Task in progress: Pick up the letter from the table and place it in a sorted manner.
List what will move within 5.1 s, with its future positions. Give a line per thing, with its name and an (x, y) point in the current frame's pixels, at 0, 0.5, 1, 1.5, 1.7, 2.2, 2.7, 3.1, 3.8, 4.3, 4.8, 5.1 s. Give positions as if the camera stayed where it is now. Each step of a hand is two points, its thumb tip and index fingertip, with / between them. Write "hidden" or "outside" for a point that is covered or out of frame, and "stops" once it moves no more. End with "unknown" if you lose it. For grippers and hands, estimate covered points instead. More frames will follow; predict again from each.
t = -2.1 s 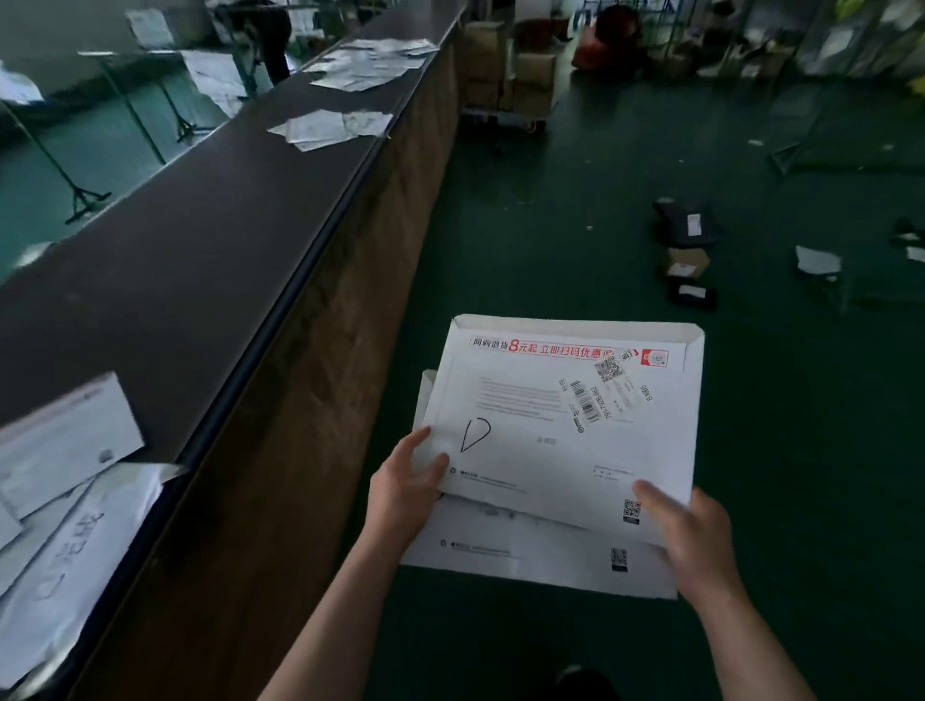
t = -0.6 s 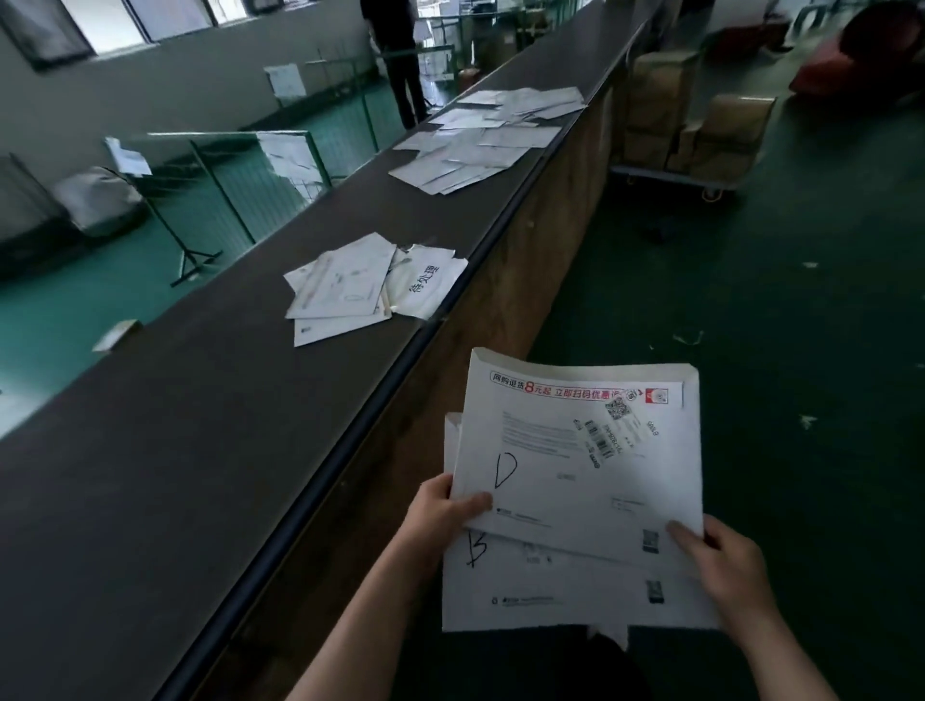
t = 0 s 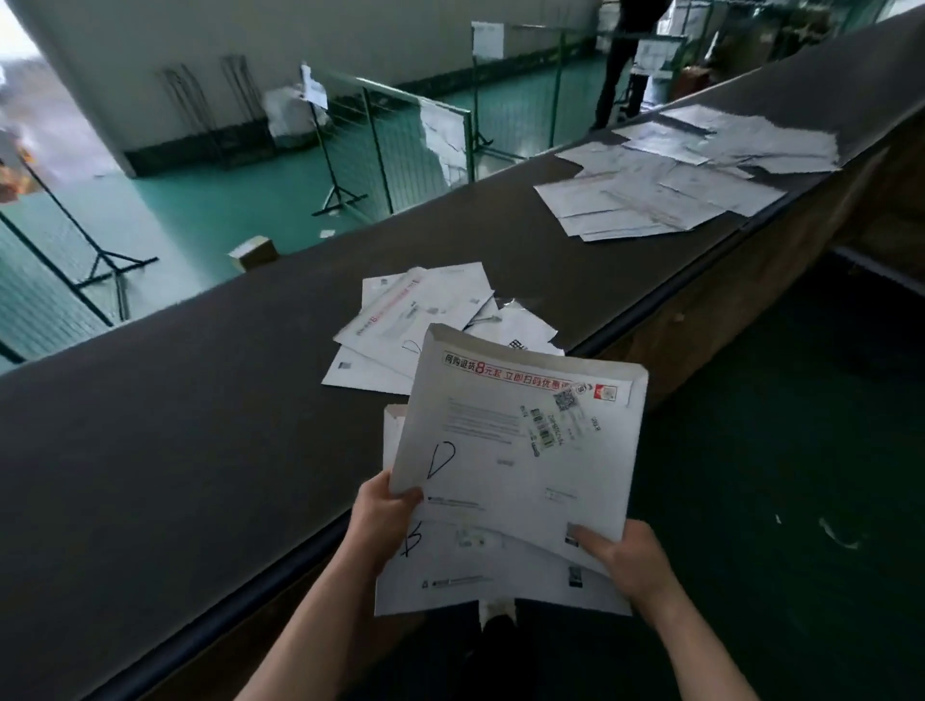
white envelope marked D: (517, 441) (532, 253) (488, 246) (387, 361) stops
white envelope marked B: (488, 567) (518, 349) (505, 333) (505, 356) (492, 373) outside outside hidden hidden hidden hidden hidden
left hand: (419, 493)/(425, 480) (465, 338)/(455, 313) (467, 344)/(446, 320) (474, 366)/(451, 347) (463, 391)/(437, 369) outside outside unknown
right hand: (564, 531)/(568, 519) (587, 306)/(587, 304) (535, 262)/(531, 263) (512, 304)/(511, 307) (486, 330)/(483, 333) (308, 582)/(293, 550) outside outside unknown

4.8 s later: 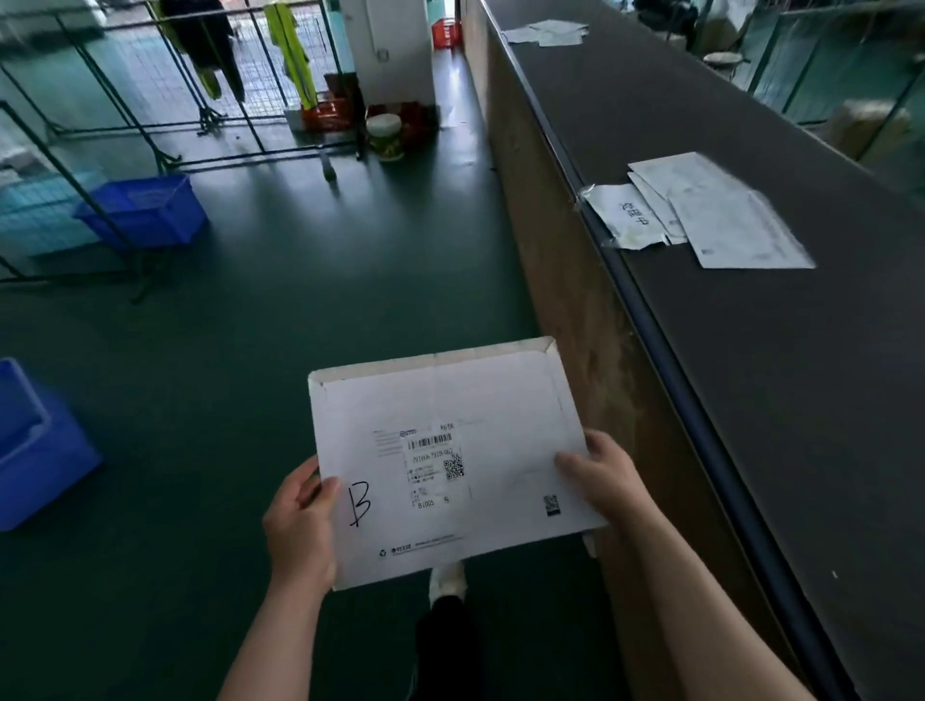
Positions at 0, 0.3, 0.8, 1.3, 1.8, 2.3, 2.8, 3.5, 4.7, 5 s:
white envelope marked B: (451, 463) (463, 322) (554, 229) (621, 160) (705, 137) (702, 145) hidden hidden hidden hidden
left hand: (337, 484)/(327, 460) (383, 325)/(379, 308) (500, 255)/(507, 243) (553, 166)/(560, 169) (646, 133)/(650, 135) (677, 194)/(688, 191) (618, 368)/(644, 383) outside unknown
right hand: (555, 455)/(571, 437) (544, 331)/(549, 321) (622, 239)/(619, 233) (669, 190)/(671, 187) (719, 172)/(729, 174) (691, 229)/(698, 240) (596, 387)/(597, 403) outside unknown

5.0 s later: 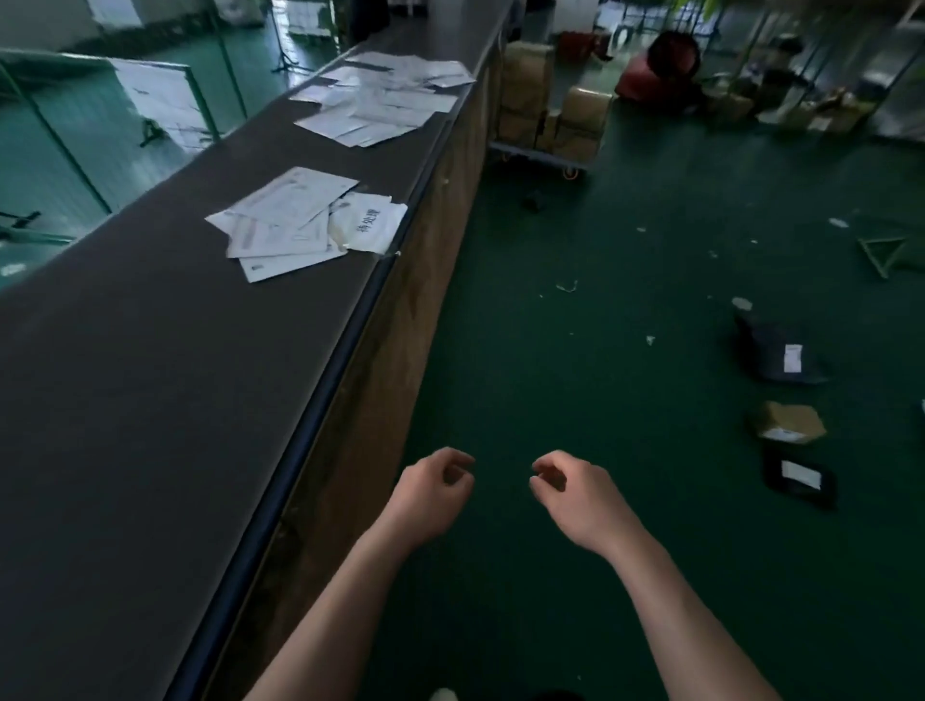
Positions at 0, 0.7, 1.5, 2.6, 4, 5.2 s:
white envelope marked A: (419, 101) (419, 101) (419, 101) (419, 101) (430, 104) (445, 90)
left hand: (469, 476)/(471, 463) (530, 212)/(528, 210) (495, 121)/(494, 124) (436, 72)/(428, 77) (433, 87)/(424, 99) (450, 65)/(446, 68)
right hand: (531, 478)/(531, 469) (564, 212)/(562, 216) (519, 127)/(518, 129) (459, 69)/(458, 70) (437, 68)/(440, 68) (441, 65)/(433, 62)

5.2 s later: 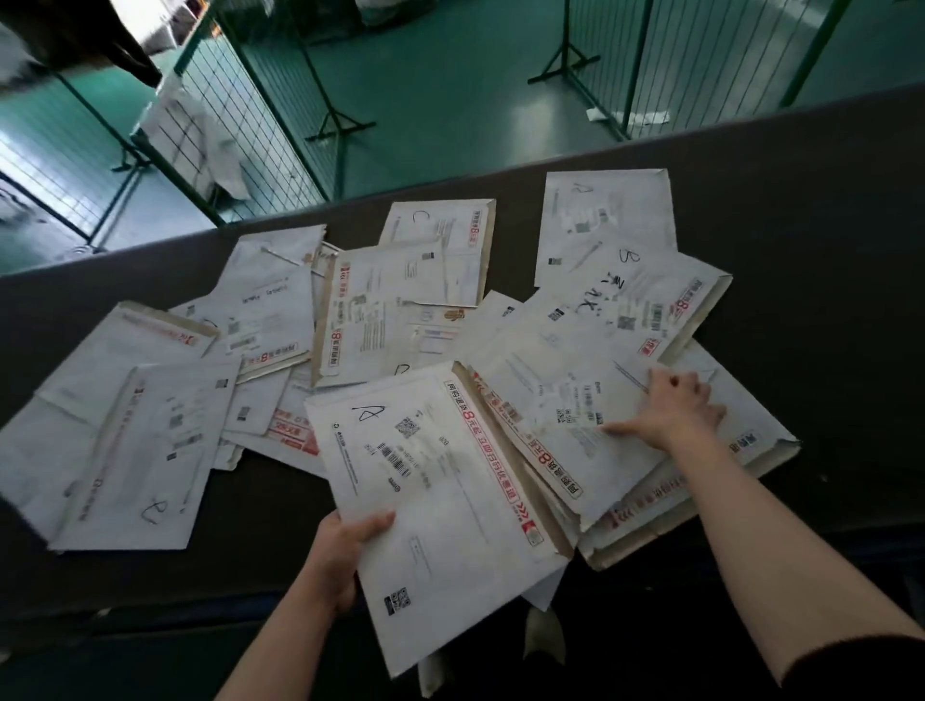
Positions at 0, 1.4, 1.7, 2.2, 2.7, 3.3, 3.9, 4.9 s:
white envelope marked A: (434, 506) outside outside outside outside outside outside outside
white envelope marked C: (571, 402) outside outside outside outside outside outside outside
left hand: (394, 522)/(399, 502) outside outside outside outside outside outside outside
right hand: (601, 428)/(655, 378) outside outside outside outside outside outside outside

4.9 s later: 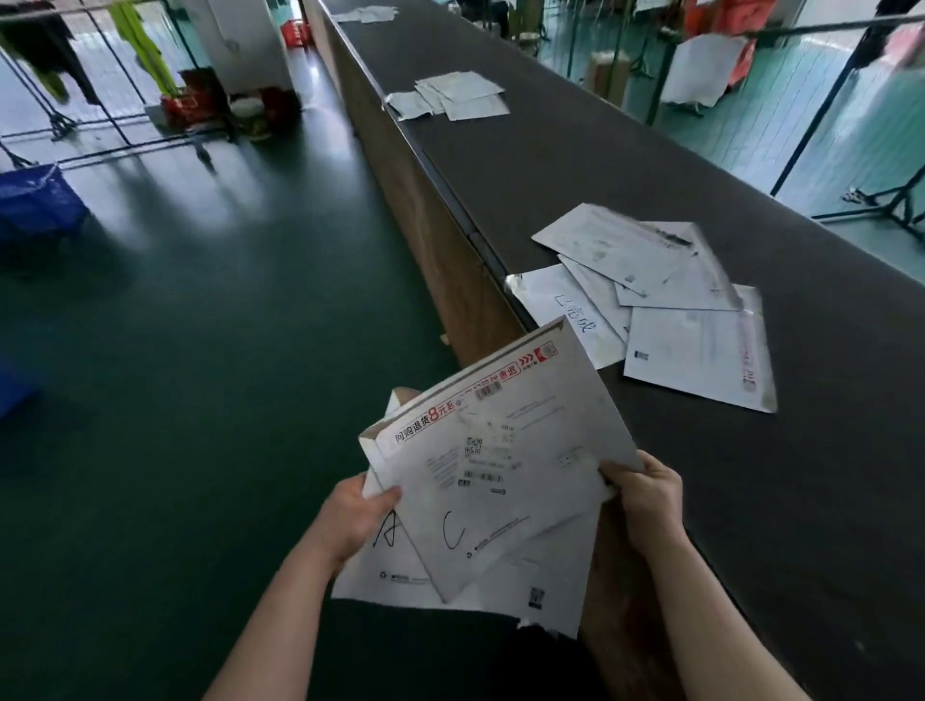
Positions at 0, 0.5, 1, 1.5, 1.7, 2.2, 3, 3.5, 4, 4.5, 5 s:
white envelope marked A: (484, 571) (502, 411) (531, 331) (526, 311) (505, 286) (361, 195) (295, 118) (275, 80) (281, 50) (263, 38) (297, 16)
white envelope marked C: (499, 455) (517, 339) (695, 276) stops
left hand: (398, 485)/(406, 487) (432, 312)/(440, 317) (486, 259)/(488, 265) (486, 245)/(488, 249) (455, 221)/(459, 226) (305, 188)/(308, 188) (258, 112)/(260, 107) (239, 74)/(242, 67) (250, 39)/(251, 33) (236, 31)/(234, 26) (269, 9)/(271, 11)
right hand: (598, 470)/(600, 460) (600, 316)/(600, 315) (726, 285)/(737, 293) (674, 285)/(689, 297) (579, 231)/(580, 246) (380, 158)/(384, 158) (315, 91)/(315, 87) (285, 54)/(284, 48) (301, 34)/(301, 36) (279, 19)/(279, 22) (302, 3)/(304, 8)

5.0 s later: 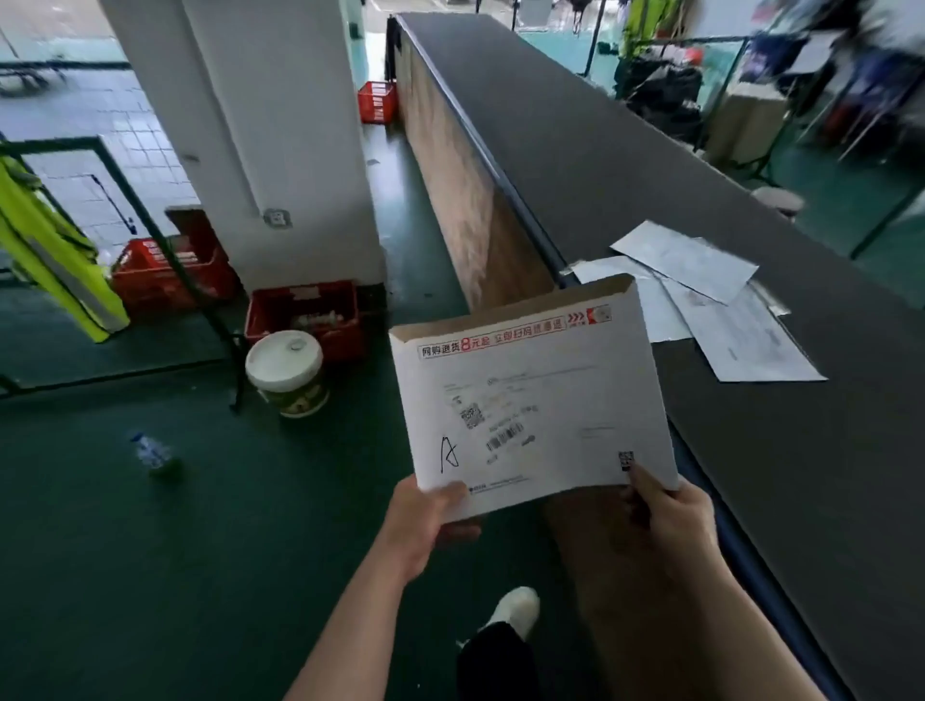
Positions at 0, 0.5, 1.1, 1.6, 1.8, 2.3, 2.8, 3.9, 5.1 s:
white envelope marked A: (532, 397) (588, 303) (756, 309) (755, 304) (755, 304) hidden hidden hidden hidden
left hand: (468, 489)/(466, 472) (536, 308)/(536, 306) (665, 251)/(669, 249) (711, 328)/(720, 320) (775, 443)/(788, 446) outside unknown
right hand: (632, 473)/(629, 485) (667, 328)/(659, 333) (758, 325)/(760, 333) (754, 382)/(748, 388) (798, 513)/(789, 506) outside unknown

